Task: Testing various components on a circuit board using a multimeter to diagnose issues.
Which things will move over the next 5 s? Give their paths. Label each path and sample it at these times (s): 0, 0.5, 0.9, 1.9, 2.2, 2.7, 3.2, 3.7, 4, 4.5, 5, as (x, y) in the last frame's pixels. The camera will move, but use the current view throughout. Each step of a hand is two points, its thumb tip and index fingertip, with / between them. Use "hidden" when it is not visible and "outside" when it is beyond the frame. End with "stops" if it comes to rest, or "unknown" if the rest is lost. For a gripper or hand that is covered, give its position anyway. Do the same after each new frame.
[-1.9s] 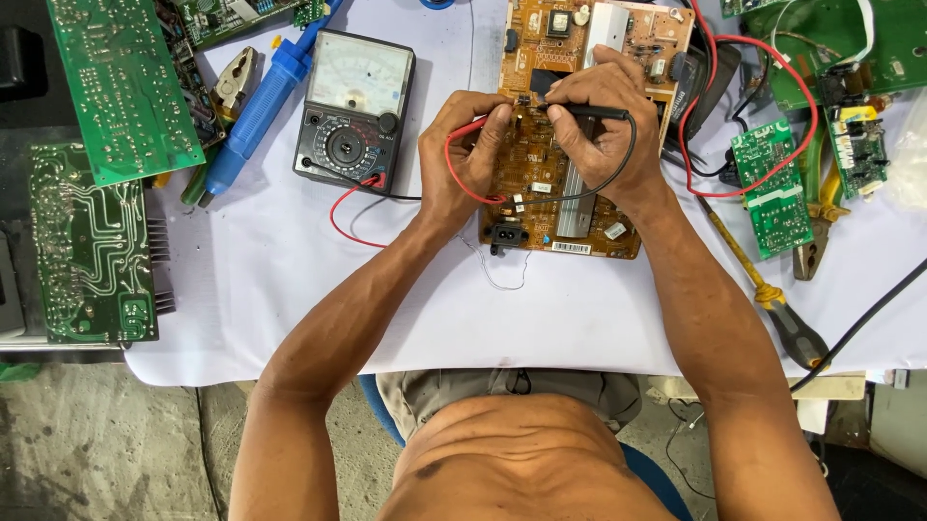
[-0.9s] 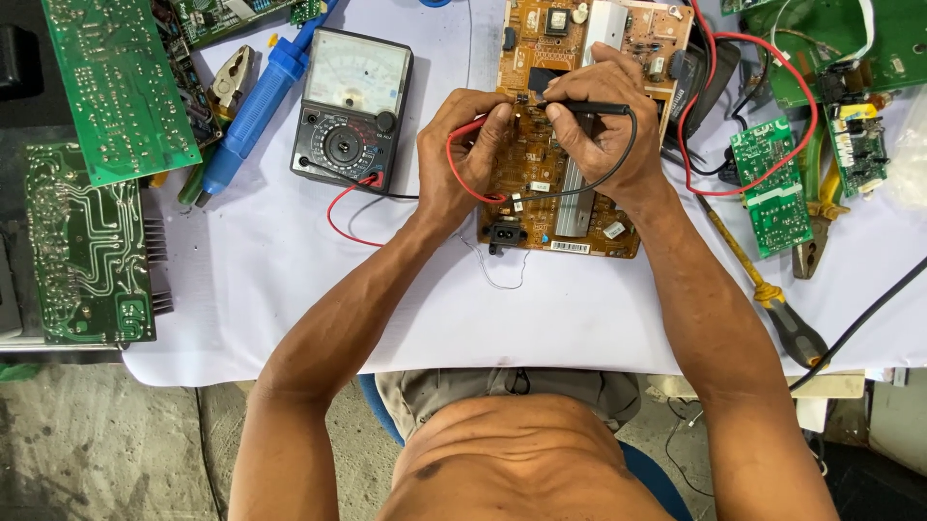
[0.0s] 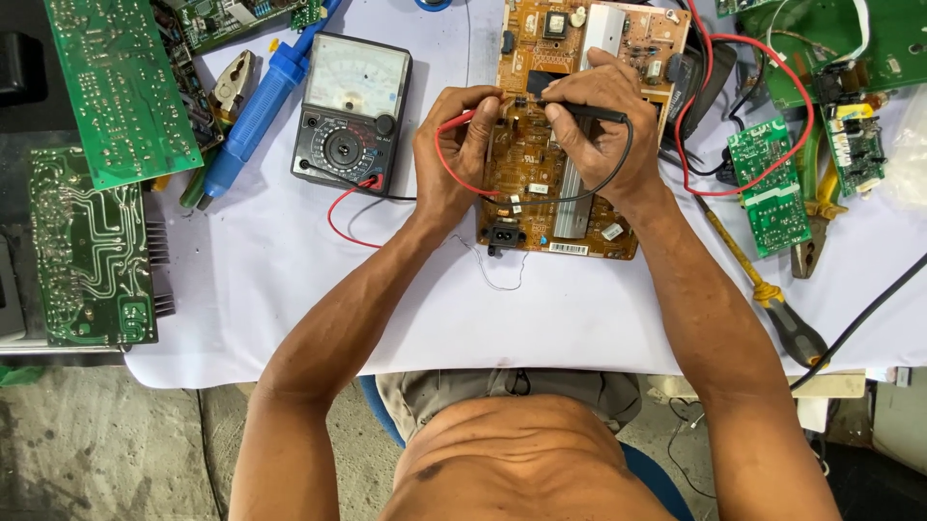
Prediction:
black multimeter probe: (591, 111) (585, 114) (590, 120) (579, 128) (559, 152) (574, 137) (560, 147) (570, 138) (568, 139) (566, 142) (583, 126)
right hand: (552, 109)/(549, 97) (548, 108)/(545, 104) (550, 120)/(542, 107) (538, 121)/(535, 109) (522, 126)/(523, 117) (536, 124)/(533, 115) (526, 125)/(525, 117) (536, 123)/(534, 114) (532, 123)/(530, 114) (527, 126)/(528, 115) (545, 119)/(548, 96)

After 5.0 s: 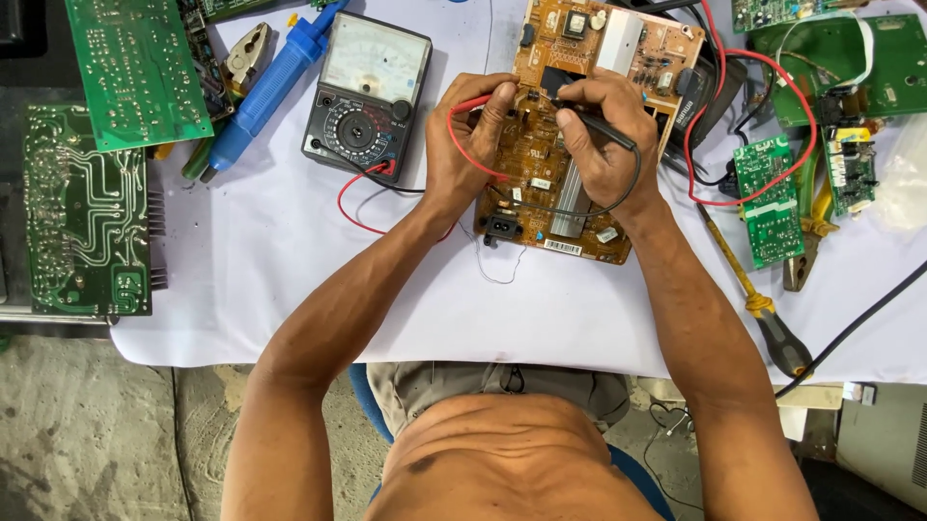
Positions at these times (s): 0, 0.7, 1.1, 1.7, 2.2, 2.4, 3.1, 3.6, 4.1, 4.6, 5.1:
red multimeter probe: (474, 103) (472, 90) (471, 88) (491, 113) (495, 111) (502, 120) (494, 119) (496, 118) (492, 116) stops
black multimeter probe: (601, 126) (604, 102) (603, 102) (608, 112) (595, 139) (589, 147) (585, 151) (576, 147) (582, 148) stops
left hand: (512, 91)/(518, 81) (514, 82)/(519, 84) (511, 79)/(521, 82) (528, 105)/(533, 98) (528, 108)/(526, 94) (534, 114)/(531, 108) (524, 107)/(522, 107) (526, 109)/(525, 107) (529, 108)/(531, 102) stops
right hand: (564, 115)/(568, 93) (562, 100)/(562, 87) (560, 102)/(560, 87) (562, 105)/(564, 95) (561, 121)/(564, 110) (562, 126)/(563, 112) (550, 129)/(555, 117) (542, 123)/(550, 112) (551, 121)/(555, 111) stops

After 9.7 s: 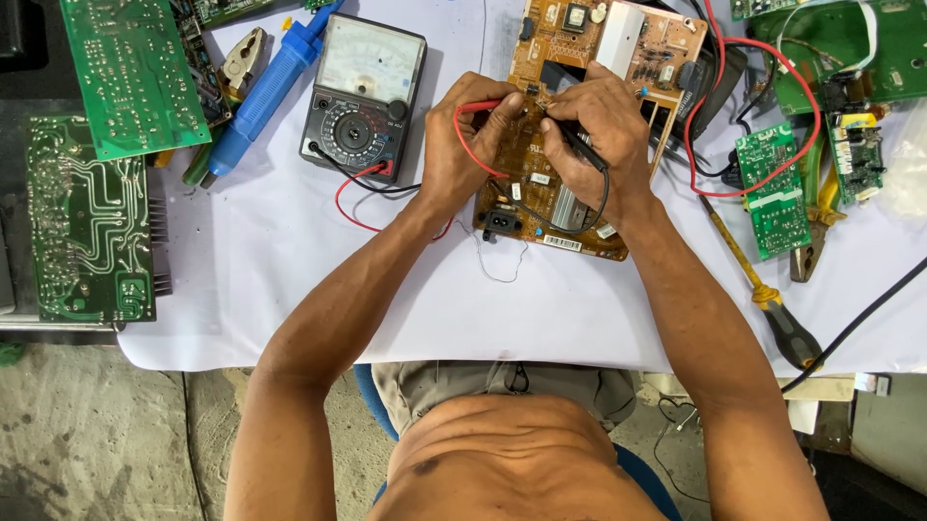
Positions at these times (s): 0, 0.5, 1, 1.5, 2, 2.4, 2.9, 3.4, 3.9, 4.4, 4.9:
red multimeter probe: (481, 106) (484, 106) (489, 112) (498, 122) (493, 118) (493, 118) (502, 130) (487, 113) (486, 112) stops
black multimeter probe: (579, 143) (586, 146) (608, 127) (608, 138) (617, 134) (621, 135) (618, 143) (622, 137) (608, 129) (604, 142) (602, 139)
left hand: (520, 97)/(521, 99) (525, 101)/(526, 97) (532, 116)/(533, 115) (537, 125)/(538, 119) (534, 126)/(535, 127) (533, 126)/(533, 127) (543, 142)/(538, 144) (529, 124)/(526, 130) (526, 124)/(526, 128) (525, 121)/(525, 127) (525, 116)/(529, 114)
right hand: (546, 116)/(552, 116) (552, 119)/(558, 119) (563, 119)/(569, 100) (564, 131)/(568, 117) (569, 140)/(570, 125) (566, 145)/(572, 135) (568, 152)/(569, 136) (572, 149)/(571, 133) (556, 140)/(560, 128) (555, 150)/(554, 128) (554, 137)/(563, 121)

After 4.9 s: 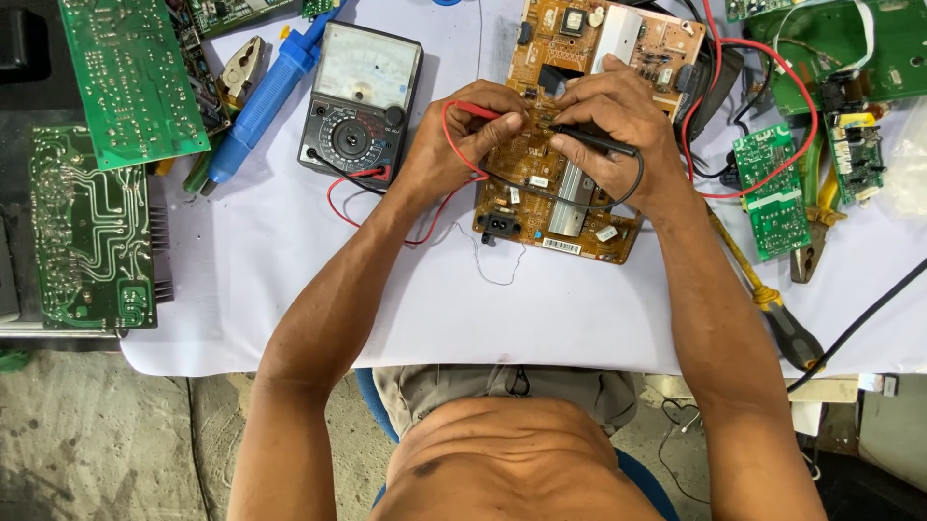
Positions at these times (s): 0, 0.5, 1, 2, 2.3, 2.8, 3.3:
red multimeter probe: (478, 110) (492, 126) stops
right hand: (550, 139)/(560, 123) (556, 136)/(563, 125) (548, 144)/(554, 135) (559, 119)/(567, 111) (557, 128)/(560, 112) (548, 128)/(554, 111) (550, 121)/(560, 110)

